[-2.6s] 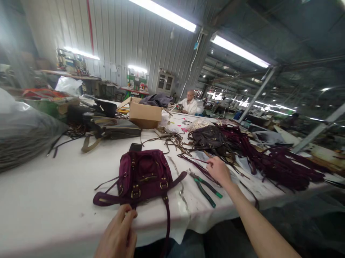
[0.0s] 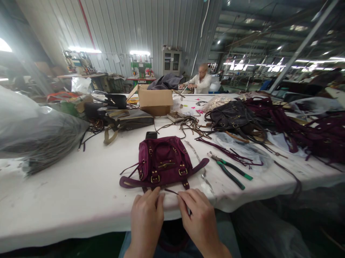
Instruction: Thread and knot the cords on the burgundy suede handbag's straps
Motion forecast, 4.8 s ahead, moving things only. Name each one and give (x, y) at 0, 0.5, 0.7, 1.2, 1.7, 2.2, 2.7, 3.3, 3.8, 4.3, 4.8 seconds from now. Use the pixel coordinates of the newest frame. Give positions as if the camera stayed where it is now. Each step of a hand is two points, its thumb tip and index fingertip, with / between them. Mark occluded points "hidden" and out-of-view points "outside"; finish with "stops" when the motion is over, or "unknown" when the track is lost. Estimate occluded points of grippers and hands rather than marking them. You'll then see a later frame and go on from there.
burgundy suede cord: (175, 193) (172, 190) (171, 190) (170, 189) (166, 188) (167, 190) (168, 201) (171, 202) (173, 204) stops
left hand: (161, 194)/(161, 189) (161, 195)/(160, 187) (161, 195)/(160, 187) (162, 196)/(161, 190) (158, 193)/(157, 188) (159, 198)/(157, 206) (170, 225)/(173, 230) (177, 208)/(177, 206) (177, 213)/(180, 213) (177, 212)/(179, 213) (179, 217)/(180, 207)
right hand: (182, 196)/(177, 197) (179, 194)/(176, 193) (177, 193)/(174, 193) (177, 192)/(173, 192) (172, 191)/(167, 188) (177, 198)/(173, 190) (167, 209)/(169, 223) (177, 210)/(170, 197) (185, 220)/(178, 212) (184, 218)/(177, 215) (178, 218)/(172, 218)

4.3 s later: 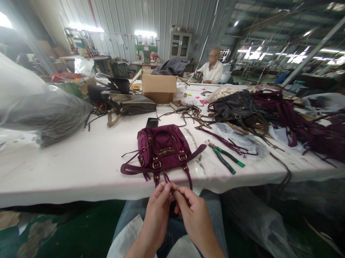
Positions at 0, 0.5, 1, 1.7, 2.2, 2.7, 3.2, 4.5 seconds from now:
burgundy suede cord: (168, 181) (168, 180) (163, 183) (159, 186) (161, 184) (163, 190) (163, 192) (164, 187)
left hand: (170, 185)/(172, 187) (172, 189)/(174, 183) (166, 189)/(170, 190) (159, 200)/(166, 188) (155, 202)/(163, 188) (155, 192)/(161, 188) (157, 194)/(164, 192) (160, 196)/(163, 191)
right hand: (176, 190)/(170, 188) (171, 189)/(166, 190) (179, 210)/(173, 214) (164, 184)/(156, 177) (168, 187)/(163, 189) (170, 187)/(164, 190) (167, 187)/(161, 188) (162, 195)/(160, 192)

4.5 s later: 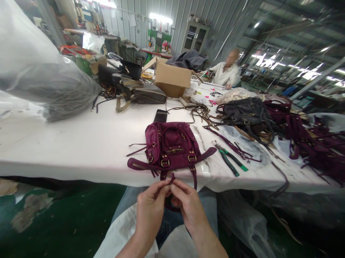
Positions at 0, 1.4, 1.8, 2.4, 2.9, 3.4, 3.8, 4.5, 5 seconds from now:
burgundy suede cord: (172, 179) (171, 182) (171, 181) (172, 181) (174, 184) (175, 191) (175, 195) (172, 188) (176, 194)
left hand: (168, 187)/(171, 183) (166, 190)/(172, 187) (164, 192)/(172, 188) (163, 185)/(169, 181) (173, 187)/(177, 203) (173, 186)/(180, 194) (175, 197)/(183, 205) (178, 195)/(178, 203) (182, 203)/(178, 215)
right hand: (170, 186)/(167, 183) (170, 187)/(168, 189) (168, 185)/(170, 193) (171, 186)/(169, 192) (175, 190)/(177, 201) (177, 200)/(178, 211) (174, 202)/(173, 204) (176, 200)/(181, 198) (176, 170)/(168, 181)

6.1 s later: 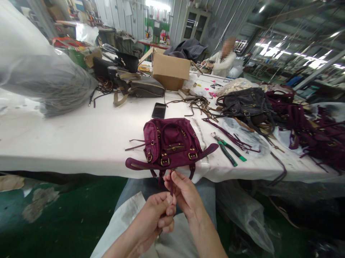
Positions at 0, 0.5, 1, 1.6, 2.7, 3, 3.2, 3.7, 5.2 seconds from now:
left hand: (176, 199)/(174, 207) (172, 206)/(169, 203) (172, 201)/(170, 207) (163, 201)/(161, 204) (171, 193)/(170, 204) (170, 197)/(170, 211) (169, 198)/(171, 205) (167, 201)/(169, 213) (168, 180)/(171, 179)
right hand: (173, 173)/(169, 173) (173, 177)/(169, 172) (169, 176)/(169, 175) (176, 182)/(166, 174) (175, 177)/(167, 174) (168, 179)/(168, 174) (170, 176)/(167, 173) (171, 172)/(166, 180) (169, 182)/(170, 182)

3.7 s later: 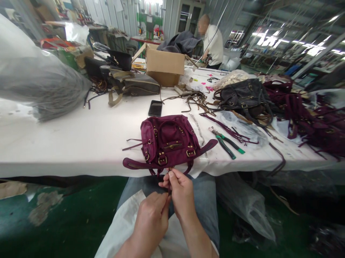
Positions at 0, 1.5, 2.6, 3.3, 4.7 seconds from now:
burgundy suede cord: (169, 186) (170, 177) (171, 181) (172, 176) (170, 179)
left hand: (167, 197)/(169, 208) (166, 177)/(170, 175) (172, 174)/(169, 173) (173, 176)/(173, 173) (169, 172)/(174, 168)
right hand: (169, 169)/(164, 176) (168, 179)/(169, 178) (173, 182)/(172, 179) (178, 176)/(173, 170) (172, 172)/(169, 173)

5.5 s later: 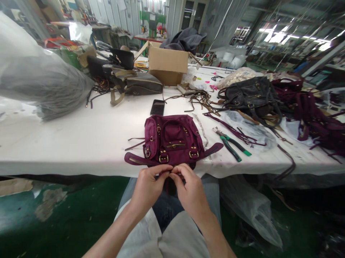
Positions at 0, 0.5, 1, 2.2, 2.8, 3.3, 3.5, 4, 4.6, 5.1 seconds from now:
burgundy suede cord: (170, 178) (174, 178) (173, 177) (168, 180) (170, 182) (176, 186) (173, 174) (171, 171) (172, 171) (171, 174)
left hand: (169, 171)/(174, 168) (173, 171)/(176, 168) (171, 173)/(177, 166) (167, 170)/(167, 170) (169, 174)/(172, 168) (168, 171)/(172, 170) (168, 172)/(171, 172) (168, 174)/(171, 175) stops
right hand: (174, 172)/(173, 176) (175, 172)/(175, 176) (176, 172)/(174, 175) (165, 185)/(168, 173) (167, 183)/(166, 183) (178, 183)/(171, 179) (179, 178)/(174, 176) (179, 170)/(172, 165) (180, 173)/(172, 170) (174, 176)/(170, 176)

